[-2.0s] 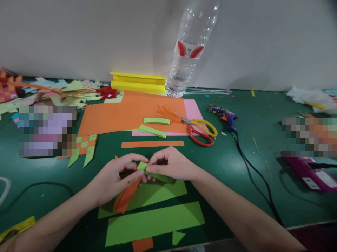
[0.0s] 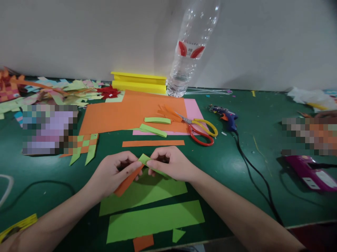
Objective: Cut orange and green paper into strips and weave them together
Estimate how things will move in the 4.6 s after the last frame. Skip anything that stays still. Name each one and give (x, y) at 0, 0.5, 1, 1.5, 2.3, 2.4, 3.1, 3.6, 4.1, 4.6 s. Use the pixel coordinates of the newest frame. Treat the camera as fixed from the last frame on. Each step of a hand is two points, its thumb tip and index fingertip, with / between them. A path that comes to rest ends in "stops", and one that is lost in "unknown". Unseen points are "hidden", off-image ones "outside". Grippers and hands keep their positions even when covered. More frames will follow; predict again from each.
folded green paper strip: (156, 168) (159, 177) (161, 178) (162, 178) (159, 176) (160, 177) (158, 171) (153, 164) (153, 158) (153, 152)
folded orange paper strip: (128, 181) (126, 187) (130, 184) (130, 192) (130, 188) (130, 187) (131, 185) (131, 180) (140, 180) (138, 177)
left hand: (142, 163)/(137, 173) (143, 168)/(138, 178) (144, 170)/(141, 177) (143, 169)/(138, 177) (142, 168)/(138, 177) (142, 167)/(139, 176) (140, 163)/(139, 173) (139, 158)/(138, 164) (139, 158)/(138, 163) (137, 155)/(135, 162)
right hand: (145, 169)/(151, 169) (144, 168)/(147, 167) (145, 167)/(147, 167) (145, 169)/(147, 169) (145, 168)/(147, 168) (146, 167)/(147, 168) (148, 166)/(150, 168) (148, 163)/(150, 163) (151, 157)/(152, 157) (163, 139)/(162, 141)

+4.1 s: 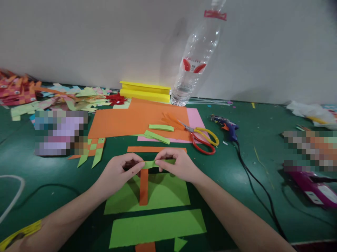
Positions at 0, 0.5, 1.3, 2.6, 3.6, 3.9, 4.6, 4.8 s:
folded green paper strip: (157, 164) (157, 158) (159, 165) (162, 180) stops
folded orange paper strip: (144, 185) (143, 182) (141, 186) (130, 194) stops
folded orange paper strip: (175, 122) (175, 122) (175, 123) (162, 145) (165, 153) (166, 156) stops
curved folded green paper strip: (162, 127) (162, 127) (162, 127) (150, 147) stops
right hand: (155, 163)/(156, 164) (167, 146)/(166, 148) (176, 139)/(177, 132) (177, 141)/(178, 139) (178, 141)/(179, 139) (178, 142)/(179, 140) stops

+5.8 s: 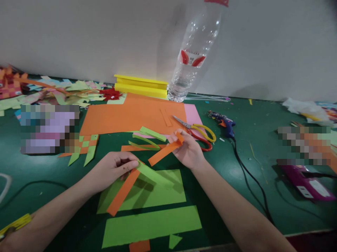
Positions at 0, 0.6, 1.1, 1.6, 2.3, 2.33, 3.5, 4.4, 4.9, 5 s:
folded green paper strip: (155, 176) (155, 176) (155, 176) (155, 176) (155, 176) (155, 176) (155, 176) (154, 184) (152, 162) (152, 158)
folded orange paper strip: (123, 192) (124, 192) (124, 192) (124, 192) (124, 191) (124, 191) (124, 191) (124, 190) (124, 182) (124, 180)
folded orange paper strip: (164, 152) (163, 152) (163, 154) (161, 152) (160, 153) (160, 153) (163, 165) (142, 188) (143, 175) (143, 169)
left hand: (138, 163)/(136, 171) (140, 163)/(137, 171) (140, 164)/(137, 171) (140, 164)/(136, 171) (139, 163)/(137, 170) (139, 163)/(137, 170) (140, 162)/(137, 170) (142, 165)/(138, 172) (135, 151)/(129, 163) (133, 150)/(127, 161)
right hand: (177, 137)/(178, 136) (177, 137)/(178, 136) (177, 137)/(177, 137) (176, 138)/(176, 137) (176, 138)/(176, 138) (176, 138)/(175, 138) (170, 148)/(170, 146) (149, 170)/(145, 167) (147, 167)/(145, 149) (148, 163)/(145, 147)

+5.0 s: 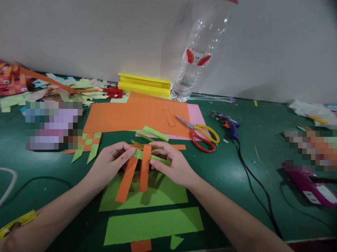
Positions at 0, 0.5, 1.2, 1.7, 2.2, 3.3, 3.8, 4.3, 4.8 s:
folded green paper strip: (154, 158) (154, 161) (154, 160) (154, 161) stops
folded orange paper strip: (127, 179) (129, 182) (134, 185) (135, 186) (134, 187) (130, 186) stops
folded orange paper strip: (145, 168) (148, 172) (145, 183) (147, 183) (143, 185) (139, 182) stops
left hand: (136, 149)/(130, 160) (138, 152)/(137, 157) (141, 158)/(141, 154) (142, 160)/(141, 158) (147, 168)/(145, 160) (144, 165)/(144, 159) stops
right hand: (150, 163)/(148, 146) (153, 159)/(147, 147) (153, 158)/(150, 157) (154, 158)/(149, 158) (152, 162)/(145, 161) (154, 161)/(148, 159) (151, 161)/(145, 158) stops

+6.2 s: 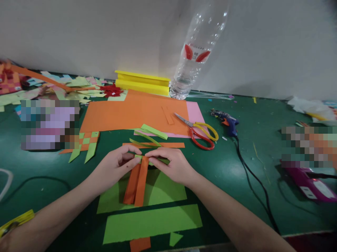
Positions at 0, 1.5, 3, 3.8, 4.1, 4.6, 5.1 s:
folded green paper strip: (151, 162) (153, 166) (154, 165) (154, 166) (155, 165) (155, 168) (155, 168)
folded orange paper strip: (167, 115) (167, 115) (167, 115) (167, 115) (167, 115) (171, 120) (168, 122)
left hand: (140, 159)/(140, 157) (142, 162)/(140, 159) (141, 165)/(140, 160) (142, 165)/(139, 162) stops
right hand: (150, 160)/(144, 158) (149, 163)/(146, 162) (164, 145)/(160, 144) (160, 146)/(157, 140) (167, 135)/(167, 128) (167, 136)/(168, 127) (174, 133)/(172, 125)

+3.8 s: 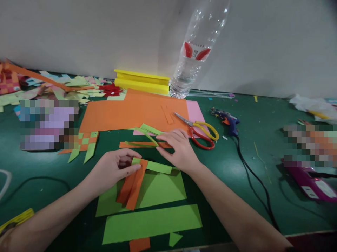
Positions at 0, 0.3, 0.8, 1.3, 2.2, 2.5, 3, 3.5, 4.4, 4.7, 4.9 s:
folded green paper strip: (153, 166) (154, 166) (155, 168) (155, 168) (155, 166) (155, 166) (155, 165) (155, 166) (148, 156) (109, 120) (109, 121)
folded orange paper strip: (126, 185) (126, 186) (126, 189) (126, 188) (126, 187) (126, 186) (126, 185) (126, 184) (123, 171) (94, 140) (95, 141)
folded orange paper strip: (137, 185) (138, 184) (138, 187) (137, 187) (137, 185) (137, 184) (137, 183) (136, 183) (131, 171) (102, 137) (102, 137)
folded orange paper strip: (167, 114) (167, 114) (171, 119) (167, 122) (166, 122) (164, 120) (161, 144) (169, 145) (168, 148) stops
left hand: (141, 165)/(139, 162) (142, 166)/(139, 162) (142, 168)/(141, 164) (141, 168)/(141, 164) (142, 165)/(141, 162) (142, 163)/(141, 159) (141, 163)/(140, 159) (141, 164)/(141, 161) (133, 154)/(131, 151) (98, 126)/(94, 123) (98, 126)/(95, 123)
right hand: (159, 146)/(157, 140) (167, 135)/(167, 128) (167, 136)/(168, 127) (174, 133)/(172, 125) (179, 131)/(175, 130) (178, 130)/(176, 127) (172, 135)/(173, 127) (175, 129)/(175, 128) (168, 140)/(166, 136) stops

